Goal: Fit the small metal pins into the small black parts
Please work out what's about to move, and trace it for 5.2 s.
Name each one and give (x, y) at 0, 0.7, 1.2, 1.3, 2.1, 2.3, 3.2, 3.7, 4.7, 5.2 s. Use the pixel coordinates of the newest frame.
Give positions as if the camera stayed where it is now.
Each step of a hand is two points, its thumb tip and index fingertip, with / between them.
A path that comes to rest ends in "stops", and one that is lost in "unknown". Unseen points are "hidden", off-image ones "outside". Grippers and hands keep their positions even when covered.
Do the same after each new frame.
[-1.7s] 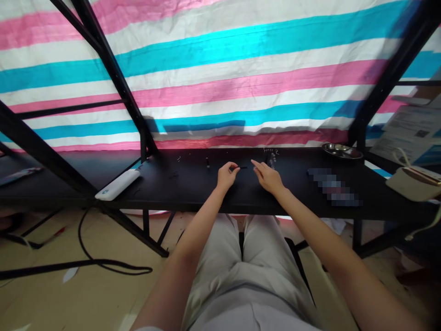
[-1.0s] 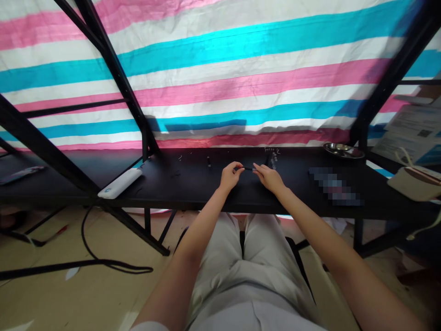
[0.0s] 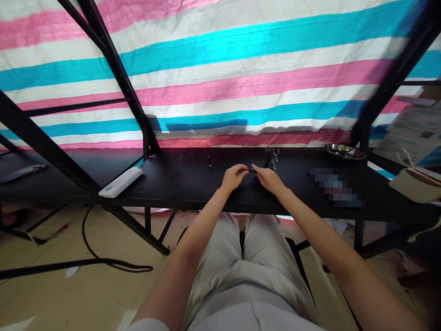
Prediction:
small black sleeve: (249, 171) (233, 160) (217, 161) stops
small metal pin: (253, 172) (235, 164) (217, 164) (217, 165) stops
left hand: (248, 172)/(247, 170) (232, 158)/(233, 157) (215, 157)/(216, 157) (214, 157)/(216, 158) (214, 157)/(214, 157) (213, 156)/(214, 157) (213, 156)/(214, 157) (214, 157)/(213, 156) (264, 169)/(270, 159) (260, 167)/(262, 167)
right hand: (258, 174)/(250, 165) (253, 175)/(249, 163) (255, 174)/(249, 165) (255, 174)/(248, 165) (255, 174)/(248, 166) (256, 175)/(249, 166) (256, 174)/(249, 167) (256, 174)/(249, 166) (278, 171)/(281, 168) (273, 170)/(277, 169)

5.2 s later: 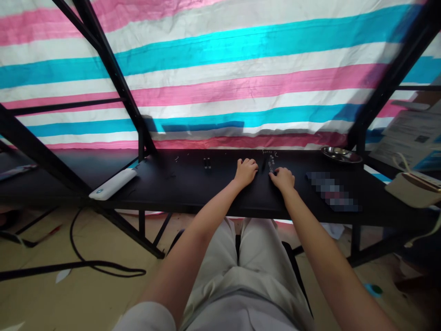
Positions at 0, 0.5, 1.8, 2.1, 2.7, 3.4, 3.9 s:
small black sleeve: (256, 168) (238, 169) (242, 171) (243, 172) (245, 172) (246, 177) (247, 178)
small metal pin: (271, 171) (271, 171) (249, 173) (250, 172) (252, 173) (251, 178) (250, 177)
left hand: (257, 170)/(258, 170) (234, 167)/(235, 167) (238, 172)/(238, 171) (239, 172)/(238, 171) (242, 173)/(241, 172) (243, 178)/(244, 177) (243, 179)/(245, 177)
right hand: (270, 173)/(274, 172) (269, 173)/(272, 172) (254, 177)/(256, 177) (254, 178)/(256, 177) (255, 177)/(257, 177) (253, 179)/(254, 180) (253, 180)/(254, 181)

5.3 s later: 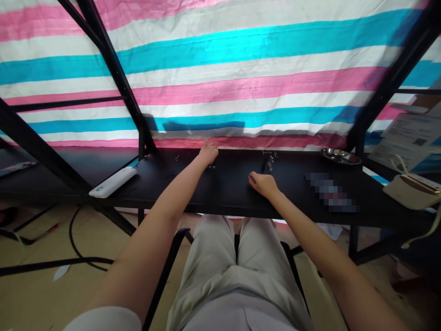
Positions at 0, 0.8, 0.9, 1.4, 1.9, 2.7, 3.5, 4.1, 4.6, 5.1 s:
small black sleeve: hidden hidden hidden hidden hidden (265, 164) (248, 166) (247, 168) (247, 169) (250, 172)
small metal pin: hidden hidden hidden hidden hidden (271, 170) (270, 168) (254, 168) (256, 171) (253, 173)
left hand: (212, 156)/(215, 158) (212, 157)/(215, 159) (213, 158)/(215, 159) (212, 159)/(216, 159) (224, 159)/(227, 153) (261, 170)/(267, 159) (245, 167)/(245, 166) (241, 170)/(241, 169) (243, 169)/(243, 168) (248, 173)/(249, 170)
right hand: (251, 178)/(251, 178) (251, 178)/(252, 179) (251, 177)/(252, 179) (251, 178)/(252, 178) (255, 175)/(255, 175) (270, 173)/(274, 173) (269, 170)/(272, 170) (259, 173)/(259, 174) (258, 174)/(259, 175) (254, 175)/(256, 177)

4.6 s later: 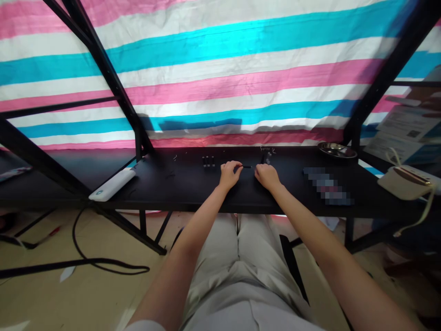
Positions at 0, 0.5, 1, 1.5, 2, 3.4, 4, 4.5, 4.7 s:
small black sleeve: (246, 167) (249, 170) (242, 166) (219, 160) (219, 160) hidden (219, 160) stops
small metal pin: (254, 168) (252, 171) (243, 169) (218, 163) (219, 164) hidden (219, 164) stops
left hand: (242, 168)/(242, 167) (247, 171)/(247, 168) (240, 164)/(243, 165) (218, 155)/(221, 157) (218, 157)/(221, 158) (234, 154)/(238, 149) (256, 167)/(263, 154) (257, 161)/(259, 161) (257, 163)/(257, 164)
right hand: (257, 171)/(258, 172) (253, 173)/(254, 175) (252, 172)/(251, 169) (253, 172)/(250, 169) (253, 172)/(250, 170) (262, 169)/(261, 168) (270, 170)/(269, 169) stops

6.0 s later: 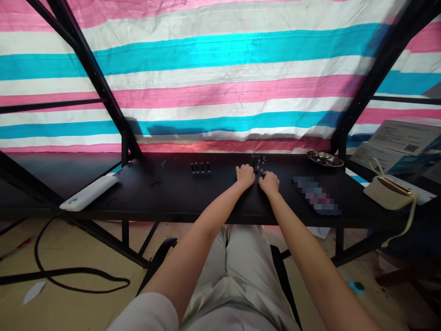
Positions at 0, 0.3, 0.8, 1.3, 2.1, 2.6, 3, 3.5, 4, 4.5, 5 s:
small black sleeve: (254, 172) (241, 175) (229, 180) (228, 178) (227, 178) (231, 178) (233, 176) (214, 166) stops
small metal pin: (261, 171) (261, 172) (255, 171) (253, 174) (236, 178) (236, 178) (236, 177) (214, 171) stops
left hand: (254, 173)/(252, 174) (240, 176)/(237, 177) (228, 182)/(227, 182) (226, 180)/(226, 179) (223, 179)/(225, 176) (228, 179)/(231, 176) (229, 175)/(232, 175) (212, 163)/(215, 166) (212, 166)/(217, 169) (214, 166)/(217, 168) (215, 167)/(220, 162)
right hand: (262, 177)/(263, 174) (259, 174)/(264, 172) (258, 173)/(260, 171) (257, 176)/(258, 176) (241, 178)/(240, 179) (238, 178)/(236, 179) (237, 179)/(236, 178) (239, 180)/(236, 178) stops

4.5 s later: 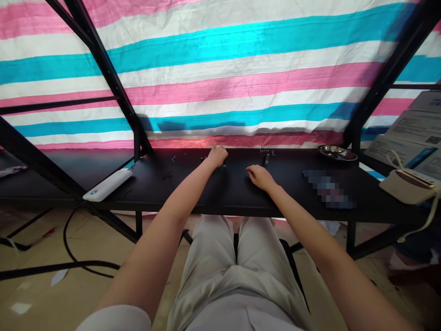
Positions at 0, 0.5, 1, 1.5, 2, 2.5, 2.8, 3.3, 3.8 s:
small black sleeve: (264, 160) (264, 160) (264, 160) (263, 161) (245, 170) stops
small metal pin: (267, 159) (267, 159) (267, 159) (266, 159) (248, 168) stops
left hand: (223, 160)/(226, 162) (224, 161)/(229, 155) (238, 165)/(241, 164) (234, 167)/(238, 165) (237, 170)/(242, 164) (238, 171)/(240, 168) (238, 168)/(239, 165) (239, 167)/(240, 164) (242, 170)/(242, 168)
right hand: (250, 173)/(245, 172) (251, 173)/(247, 171) (266, 169)/(270, 167) (261, 164)/(265, 162) (246, 173)/(248, 174) (244, 173)/(244, 175) (248, 173)/(247, 173) stops

